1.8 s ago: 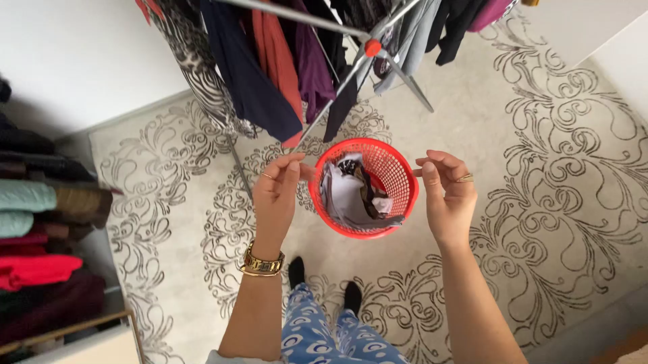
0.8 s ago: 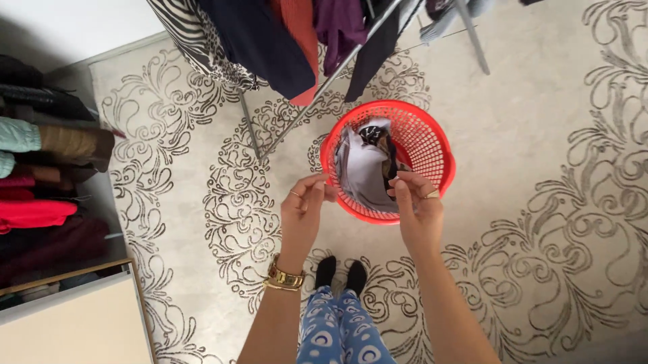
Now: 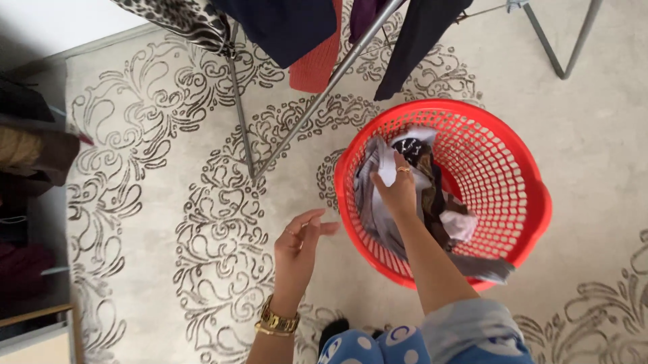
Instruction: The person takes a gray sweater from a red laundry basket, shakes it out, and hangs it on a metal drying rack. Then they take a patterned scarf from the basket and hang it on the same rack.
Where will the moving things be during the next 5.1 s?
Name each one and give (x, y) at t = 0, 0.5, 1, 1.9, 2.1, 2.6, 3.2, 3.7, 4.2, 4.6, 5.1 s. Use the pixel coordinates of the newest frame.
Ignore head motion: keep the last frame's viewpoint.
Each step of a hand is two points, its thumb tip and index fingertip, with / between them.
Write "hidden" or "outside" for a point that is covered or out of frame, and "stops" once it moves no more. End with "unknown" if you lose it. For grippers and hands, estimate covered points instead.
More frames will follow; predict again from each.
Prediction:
gray knit sweater: (381, 200) (380, 195) (384, 189) (436, 218) (483, 240) hidden hidden hidden hidden hidden hidden
left hand: (316, 221)/(324, 213) (311, 214)/(320, 207) (318, 219)/(327, 213) (366, 247)/(382, 223) (434, 261)/(447, 221) unknown
right hand: (374, 173)/(396, 151) (390, 174)/(390, 157) (391, 192)/(394, 191) (472, 221)/(465, 198) (514, 214)/(498, 188) unknown

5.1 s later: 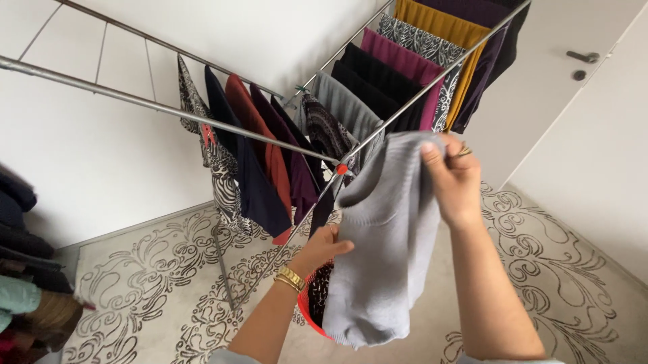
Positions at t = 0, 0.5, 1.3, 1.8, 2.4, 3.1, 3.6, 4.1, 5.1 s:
gray knit sweater: (385, 243) (393, 225) (368, 252) (355, 240) (369, 229) (391, 248) (413, 249) (415, 264) (431, 247)
left hand: (356, 250)/(341, 248) (328, 206)/(327, 215) (384, 194)/(382, 171) (362, 177)/(361, 159) (301, 167)/(300, 163) (328, 182)/(323, 178) (336, 184)/(310, 183) (342, 182)/(335, 181) (378, 156)/(369, 160)
right hand: (423, 145)/(423, 140) (489, 146)/(487, 149) (388, 187)/(392, 180) (386, 213)/(386, 210) (467, 193)/(470, 187) (526, 226)/(517, 224) (534, 245)/(530, 241) (548, 260)/(544, 264) (580, 239)/(580, 241)

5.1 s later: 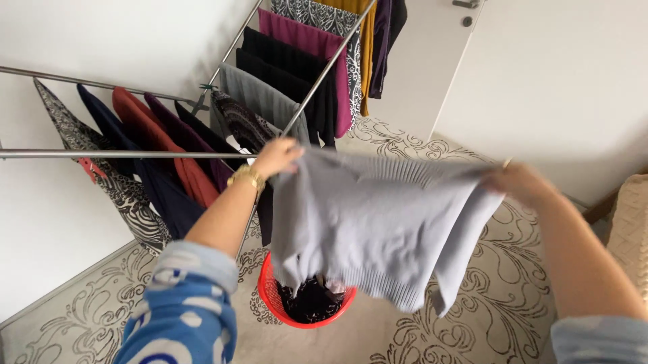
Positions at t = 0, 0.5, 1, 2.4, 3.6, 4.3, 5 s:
gray knit sweater: (375, 222) (424, 130) (394, 280) (370, 216) (339, 238) (304, 233) (261, 187)
left hand: (304, 149)/(296, 156) (320, 186)/(319, 189) (315, 214)/(310, 213) (303, 159)/(298, 155) (310, 121)/(310, 118) (305, 159)/(287, 119) (235, 31)/(217, 8)
right hand: (485, 179)/(486, 180) (508, 205)/(508, 199) (472, 228)/(478, 231) (452, 163)/(450, 162) (354, 117)/(349, 127) (283, 148)/(285, 141) (300, 270)/(351, 202)

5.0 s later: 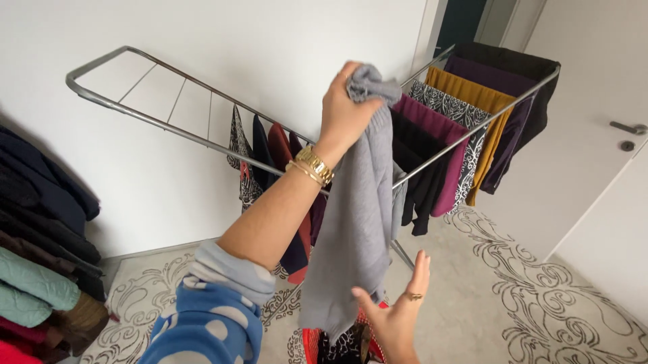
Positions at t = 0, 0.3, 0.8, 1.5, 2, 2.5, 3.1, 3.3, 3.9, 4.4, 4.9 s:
gray knit sweater: (354, 207) (359, 186) (333, 187) (265, 182) (229, 133) (201, 96) (134, 44) (118, 47) (154, 92) (150, 128) (159, 129)
left hand: (383, 98)/(377, 82) (385, 73)/(377, 59) (346, 79)/(329, 68) (184, 97)/(159, 90) (107, 104)/(81, 92) (101, 116)/(77, 98) (94, 111)/(62, 95) (101, 114)/(71, 97) (113, 106)/(84, 97) (83, 120)/(47, 115) (107, 128)/(74, 121)
right hand: (355, 290)/(423, 255) (338, 262)/(418, 237) (321, 250)/(390, 213) (313, 219)/(317, 198) (300, 140)/(292, 114) (262, 71)/(253, 52) outside (155, 2)/outside (188, 72)/(200, 64) (204, 133)/(193, 119) (188, 86)/(188, 86)

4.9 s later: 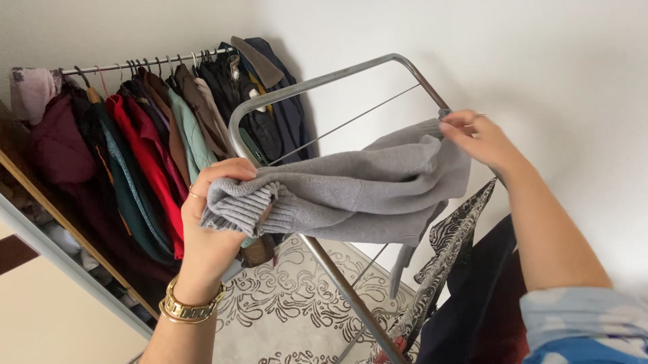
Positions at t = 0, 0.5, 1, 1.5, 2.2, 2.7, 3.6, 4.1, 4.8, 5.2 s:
gray knit sweater: (354, 190) (337, 204) (337, 197) (341, 190) (341, 193) (337, 203) (300, 214) (346, 215) (349, 225) (340, 228)
left hand: (275, 202)/(248, 178) (248, 214)/(224, 193) (244, 207)/(217, 185) (252, 203)/(224, 184) (265, 214)/(241, 192) (269, 224)/(250, 195) (271, 214)/(255, 188) (356, 201)/(301, 119) (354, 175)/(336, 172) (344, 166)/(324, 168)
right hand: (440, 131)/(441, 125) (413, 161)/(411, 167) (463, 196)/(461, 196) (414, 238)/(425, 246) (448, 176)/(439, 165) (422, 178)/(426, 179) (311, 243)/(323, 195) (380, 188)/(383, 178) (370, 188)/(372, 179) (385, 211)/(375, 191)

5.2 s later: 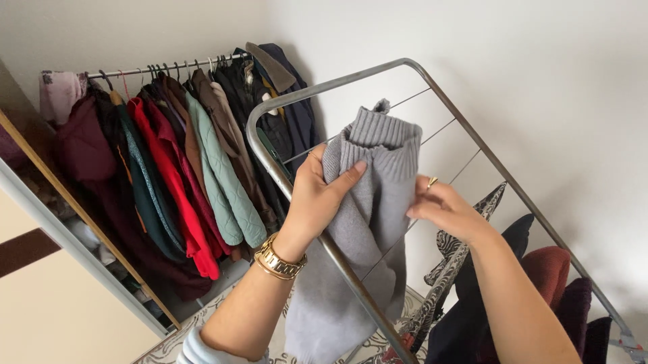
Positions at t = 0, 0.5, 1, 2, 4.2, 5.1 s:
gray knit sweater: (359, 222) (365, 227) (386, 205) (406, 181) (431, 243) (419, 231)
left hand: (367, 161)/(347, 163) (369, 174)/(347, 167) (368, 196)/(341, 190) (385, 175)/(360, 176) (411, 300)/(425, 303) (444, 320)/(432, 276)
right hand: (402, 208)/(393, 190) (430, 166)/(431, 168) (473, 125)/(471, 119) (512, 81)/(518, 71) (454, 199)/(460, 192) (448, 216)/(437, 199)

